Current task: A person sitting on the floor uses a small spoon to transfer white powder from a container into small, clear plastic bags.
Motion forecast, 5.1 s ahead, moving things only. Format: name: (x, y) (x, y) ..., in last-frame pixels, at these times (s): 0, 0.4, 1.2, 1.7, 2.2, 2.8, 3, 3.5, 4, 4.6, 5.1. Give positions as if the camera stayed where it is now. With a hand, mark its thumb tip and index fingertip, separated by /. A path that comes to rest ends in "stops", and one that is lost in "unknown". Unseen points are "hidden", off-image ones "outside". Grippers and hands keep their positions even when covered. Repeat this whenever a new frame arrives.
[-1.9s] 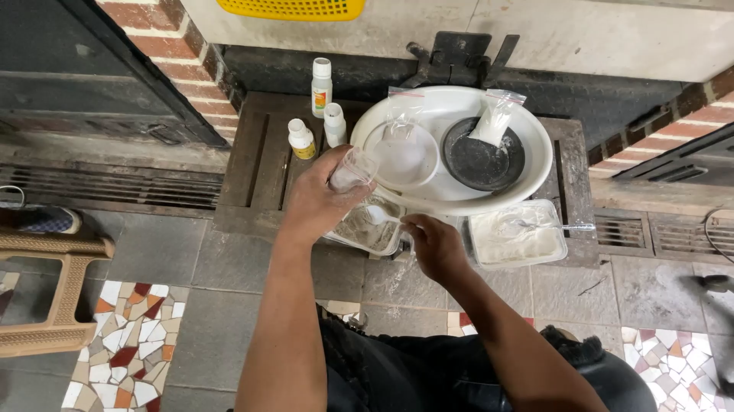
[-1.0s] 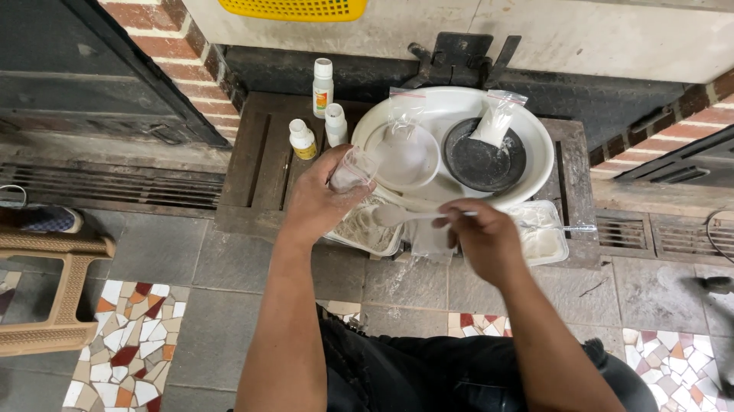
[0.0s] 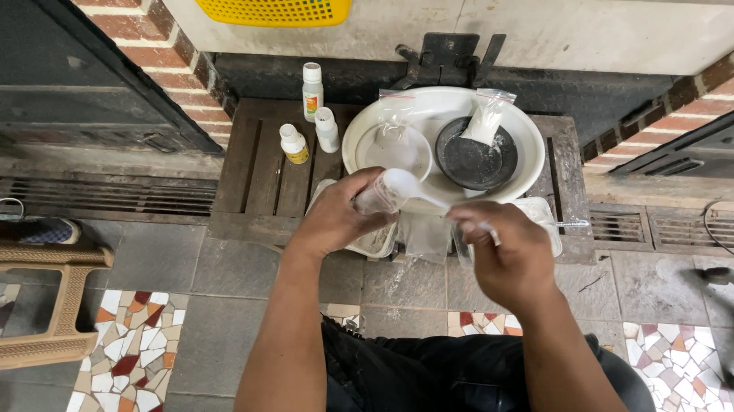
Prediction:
white plastic spoon: (442, 206) (451, 195) (387, 222) (382, 222) (384, 225) (396, 215) (408, 208) (437, 195) (447, 194) (447, 194) (416, 215)
small clear plastic bag of powder: (376, 196) (360, 185) (341, 171) (342, 172) (342, 172) (341, 173) (341, 173) (341, 174) (343, 173) (369, 189) (374, 196)
left hand: (391, 219)/(388, 172) (373, 209)/(363, 171) (361, 185)/(347, 148) (361, 185)/(348, 149) (363, 184)/(350, 148) (360, 187)/(350, 155) (362, 187)/(352, 155) (363, 187)/(351, 157) (366, 185)/(351, 157) (380, 206)/(377, 167) (392, 219)/(388, 173)
right hand: (468, 216)/(452, 209) (488, 214)/(470, 211) (396, 229)/(391, 225) (393, 232)/(390, 226) (393, 231)/(390, 226) (413, 219)/(405, 216) (428, 213)/(416, 208) (471, 196)/(457, 195) (485, 192)/(470, 193) (488, 196)/(471, 195) (444, 228)/(425, 227)

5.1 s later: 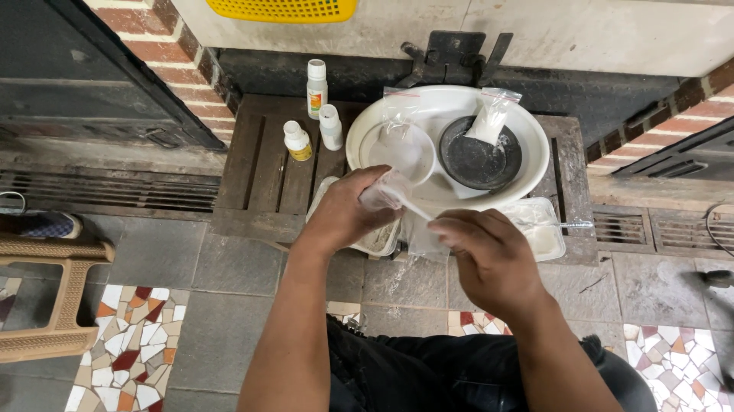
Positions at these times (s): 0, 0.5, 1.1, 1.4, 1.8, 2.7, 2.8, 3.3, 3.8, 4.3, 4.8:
white plastic spoon: (422, 213) (396, 222) (395, 218) (392, 217) (404, 214) (438, 200) (427, 207) (419, 206) (382, 229) (386, 224) (393, 219)
small clear plastic bag of powder: (380, 193) (352, 174) (355, 174) (355, 174) (351, 174) (371, 191) (375, 193) (341, 173) (349, 171) stops
left hand: (397, 216)/(393, 170) (376, 196)/(357, 158) (374, 196)/(361, 157) (373, 194)/(357, 155) (373, 194)/(356, 154) (388, 214)/(379, 167) (390, 219)/(385, 172) (366, 188)/(349, 154) stops
right hand: (450, 226)/(431, 224) (410, 227)/(401, 222) (403, 221)/(401, 220) (401, 222)/(398, 219) (426, 214)/(416, 214) (471, 210)/(458, 208) (454, 226)/(444, 221) (452, 214)/(440, 210) (396, 232)/(391, 230) (398, 228)/(394, 226) (411, 218)/(404, 219)

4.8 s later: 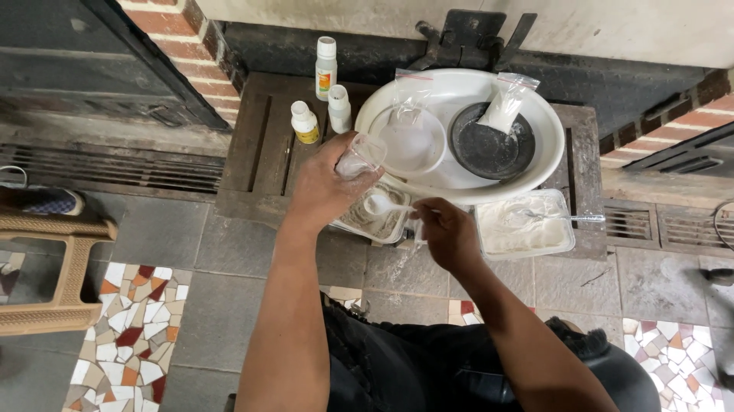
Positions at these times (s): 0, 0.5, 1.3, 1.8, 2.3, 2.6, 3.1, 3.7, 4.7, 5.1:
white plastic spoon: (401, 207) (472, 186) (475, 188) (399, 210) (399, 210) (403, 206) (396, 210) (395, 212) (413, 205) (461, 191)
small clear plastic bag of powder: (360, 157) (373, 166) (373, 167) (367, 161) (369, 163) (368, 162) (369, 162) (369, 163) (360, 159) (358, 163)
left hand: (379, 175)/(364, 137) (388, 187)/(377, 146) (390, 191)/(382, 150) (386, 184)/(372, 144) (388, 182)/(378, 144) (388, 186)/(376, 148) (387, 186)/(377, 147) (389, 186)/(376, 146) (383, 180)/(369, 140) (377, 179)/(367, 143)
right hand: (420, 207)/(412, 208) (523, 188)/(505, 188) (513, 203)/(493, 202) (413, 214)/(409, 211) (412, 214)/(407, 211) (415, 211)/(409, 209) (406, 220)/(402, 214) (405, 218)/(401, 214) (430, 207)/(422, 207) (500, 190)/(483, 190)

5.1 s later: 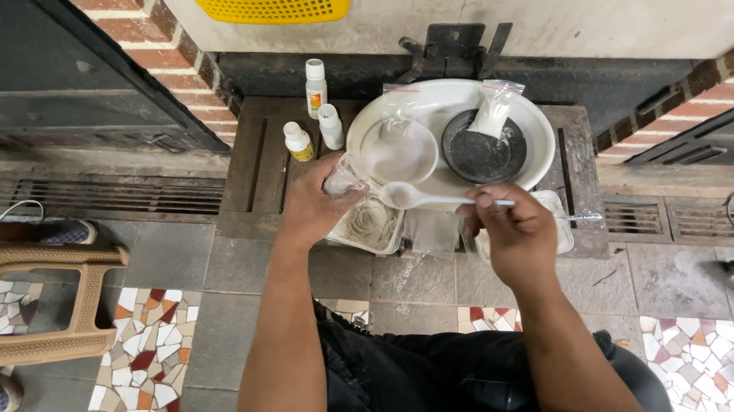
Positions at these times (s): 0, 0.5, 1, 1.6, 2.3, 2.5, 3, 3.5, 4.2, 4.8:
white plastic spoon: (445, 199) (428, 201) (426, 208) (386, 223) (387, 224) (387, 219) (399, 222) stops
small clear plastic bag of powder: (345, 177) (370, 193) (343, 175) (344, 170) (344, 173) (345, 171) (352, 170) (339, 168) (422, 209) (470, 219)
left hand: (365, 192)/(353, 158) (381, 216)/(378, 178) (360, 189)/(348, 156) (365, 189)/(352, 155) (365, 188)/(353, 154) (367, 187)/(352, 153) (375, 189)/(357, 153) (370, 180)/(349, 146) (382, 211)/(363, 171) (489, 261)/(466, 200)
right hand: (483, 196)/(467, 197) (460, 208)/(445, 208) (458, 221)/(444, 216) (403, 241)/(393, 239) (403, 235)/(393, 236) (402, 239)/(394, 237) (405, 220)/(400, 194) (352, 180)/(349, 171) (435, 197)/(433, 198) (491, 227)/(483, 232)

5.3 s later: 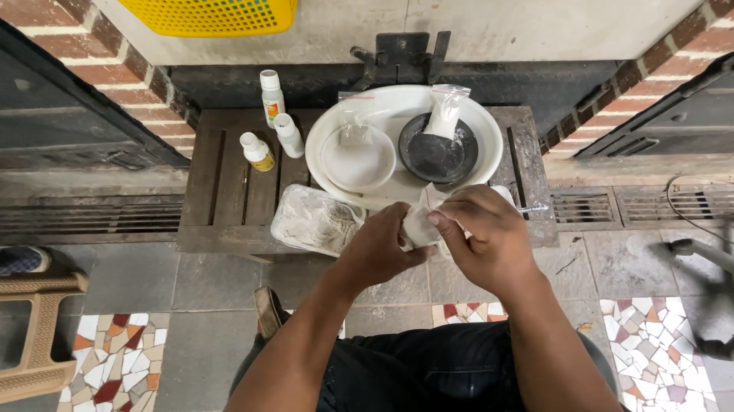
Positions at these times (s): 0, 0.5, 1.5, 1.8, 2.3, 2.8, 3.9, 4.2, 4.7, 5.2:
white plastic spoon: (350, 217) (350, 217) (350, 217) (350, 217) (351, 219) (343, 222) (349, 220) (353, 217) (356, 204) (370, 192)
small clear plastic bag of powder: (423, 217) (436, 203) (400, 205) (343, 183) (294, 170) (292, 172) (286, 173) (278, 178) (288, 181) (309, 191)
left hand: (426, 255)/(415, 221) (432, 266)/(394, 192) (427, 225)/(403, 183) (374, 202)/(345, 158) (326, 180)/(294, 154) (323, 181)/(295, 158) (315, 181)/(287, 159) (309, 189)/(284, 166) (312, 193)/(287, 161) (330, 215)/(315, 175)
right hand: (435, 212)/(438, 217) (443, 204)/(446, 206) (416, 212)/(423, 194) (379, 239)/(385, 206) (367, 228)/(363, 218) (361, 234)/(357, 229) (369, 221)/(365, 225) (377, 215)/(372, 217) (398, 206)/(387, 204) (429, 193)/(415, 194)

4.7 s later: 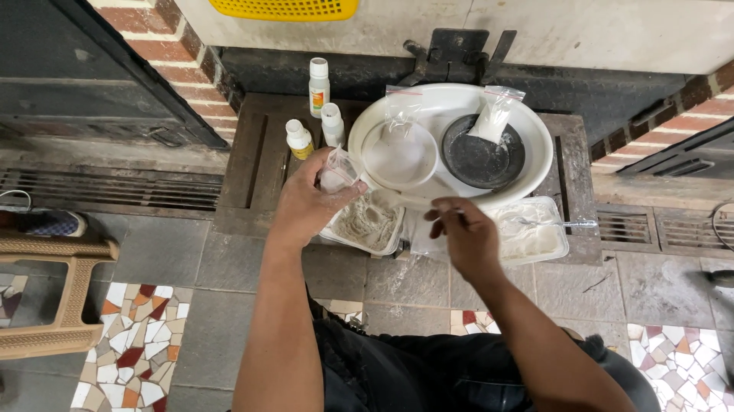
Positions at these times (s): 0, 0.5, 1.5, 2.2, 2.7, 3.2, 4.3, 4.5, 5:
white plastic spoon: (415, 204) (447, 195) (402, 221) (394, 220) (400, 219) (431, 197) (390, 226) (384, 230) (391, 225)
small clear plastic bag of powder: (339, 173) (359, 185) (337, 164) (342, 166) (343, 166) (334, 170) (332, 164) (339, 164) (341, 164)
left hand: (363, 187)/(338, 152) (380, 211)/(365, 169) (365, 176)/(335, 146) (370, 179)/(346, 149) (373, 179)/(346, 147) (356, 181)/(332, 153) (353, 174)/(327, 146) (367, 177)/(339, 148) (367, 178)/(342, 146)
right hand: (445, 208)/(434, 206) (490, 199)/(473, 199) (421, 224)/(413, 224) (408, 226)/(403, 227) (413, 221)/(406, 222) (468, 201)/(453, 196) (439, 215)/(429, 210) (406, 232)/(399, 230) (406, 230)/(401, 228)

